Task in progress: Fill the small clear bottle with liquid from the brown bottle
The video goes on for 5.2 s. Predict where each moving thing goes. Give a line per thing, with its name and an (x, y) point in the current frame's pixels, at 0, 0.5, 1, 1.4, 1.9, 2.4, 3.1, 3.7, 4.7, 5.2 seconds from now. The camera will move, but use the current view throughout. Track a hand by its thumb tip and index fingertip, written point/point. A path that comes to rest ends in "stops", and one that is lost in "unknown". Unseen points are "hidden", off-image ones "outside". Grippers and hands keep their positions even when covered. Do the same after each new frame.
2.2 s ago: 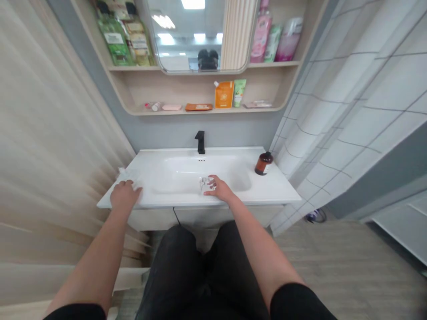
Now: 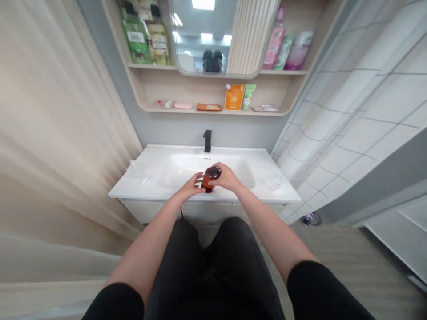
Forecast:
left hand: (205, 190)/(204, 177) (209, 191)/(207, 180) (207, 170)/(208, 167) (212, 174)/(209, 171) (213, 179)/(207, 168) (213, 178)/(207, 167) (213, 178)/(208, 168) (211, 173)/(209, 168) unknown

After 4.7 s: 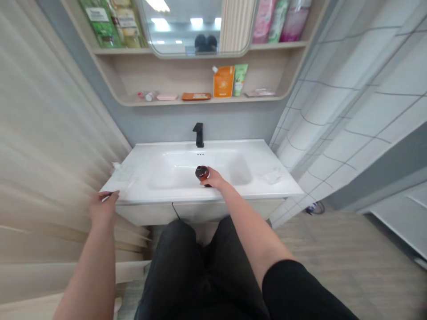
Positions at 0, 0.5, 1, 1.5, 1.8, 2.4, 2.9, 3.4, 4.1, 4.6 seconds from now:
brown bottle: (203, 175) (203, 175) (203, 170) (185, 170) (182, 170) (183, 170) (183, 170) (184, 171) (188, 174) (188, 174)
small clear bottle: (273, 176) (273, 176) (273, 176) (273, 176) (273, 176) (273, 176) (236, 166) (203, 174) stops
right hand: (200, 184)/(201, 172) (200, 183)/(202, 171) (201, 179)/(204, 167) (199, 181)/(200, 165) (200, 177)/(200, 171) (265, 175)/(286, 162) (230, 170)/(239, 160) (201, 182)/(205, 169) (200, 183)/(202, 167) (200, 184)/(201, 168)

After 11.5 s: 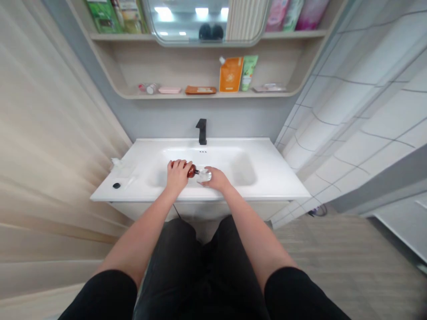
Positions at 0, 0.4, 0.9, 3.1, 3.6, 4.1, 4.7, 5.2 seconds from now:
brown bottle: (189, 171) (189, 171) (189, 170) (188, 170) (189, 170) (188, 169) (193, 173) (207, 173)
small clear bottle: (204, 176) (204, 176) (204, 176) hidden (278, 172) stops
left hand: (187, 172)/(193, 163) (188, 172)/(194, 163) (188, 171)/(193, 163) (194, 177)/(187, 168) (194, 177)/(186, 169) (194, 176)/(185, 165) (199, 178)/(194, 166) (178, 173)/(177, 166)

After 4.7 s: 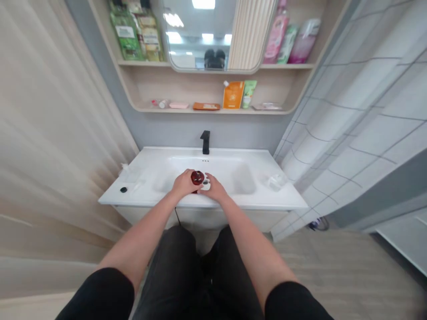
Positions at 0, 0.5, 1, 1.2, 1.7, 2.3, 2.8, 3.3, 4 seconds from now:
brown bottle: (197, 180) (209, 180) (210, 180) (210, 179) (209, 180) (210, 181) (173, 152) (146, 159) (144, 160)
white pump head with tube: (138, 185) (138, 185) (140, 184) (141, 183) (143, 183) (161, 186) (162, 194) (161, 194) (164, 190)
left hand: (202, 185)/(197, 174) (183, 179)/(182, 173) (144, 186)/(143, 182) (143, 184)/(141, 179) (141, 186)/(142, 181) (167, 179)/(165, 179) (171, 189)/(172, 186) (169, 190)/(171, 187) (169, 186)/(172, 183)
right hand: (198, 192)/(203, 174) (204, 188)/(210, 176) (204, 188)/(210, 177) (203, 188)/(210, 177) (204, 188)/(210, 178) (204, 187)/(210, 175) (165, 161)/(172, 147) (143, 167)/(146, 154) (191, 166)/(193, 163)

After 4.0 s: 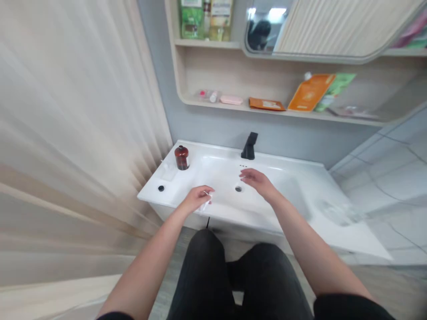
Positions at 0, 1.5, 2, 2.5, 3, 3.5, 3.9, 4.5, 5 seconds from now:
small clear bottle: (340, 213) (261, 200) (257, 200) stops
white pump head with tube: (206, 201) (261, 206) (284, 202) (282, 211) (273, 204) (269, 202) stops
left hand: (212, 198)/(213, 192) (248, 192)/(239, 181) (266, 189)/(261, 181) (265, 200)/(262, 192) (259, 199)/(257, 185) (253, 195)/(257, 187) (254, 197)/(256, 188) (256, 201)/(257, 188) (255, 202)/(258, 188)
right hand: (241, 179)/(240, 173) (257, 210)/(265, 196) (252, 211)/(259, 196) stops

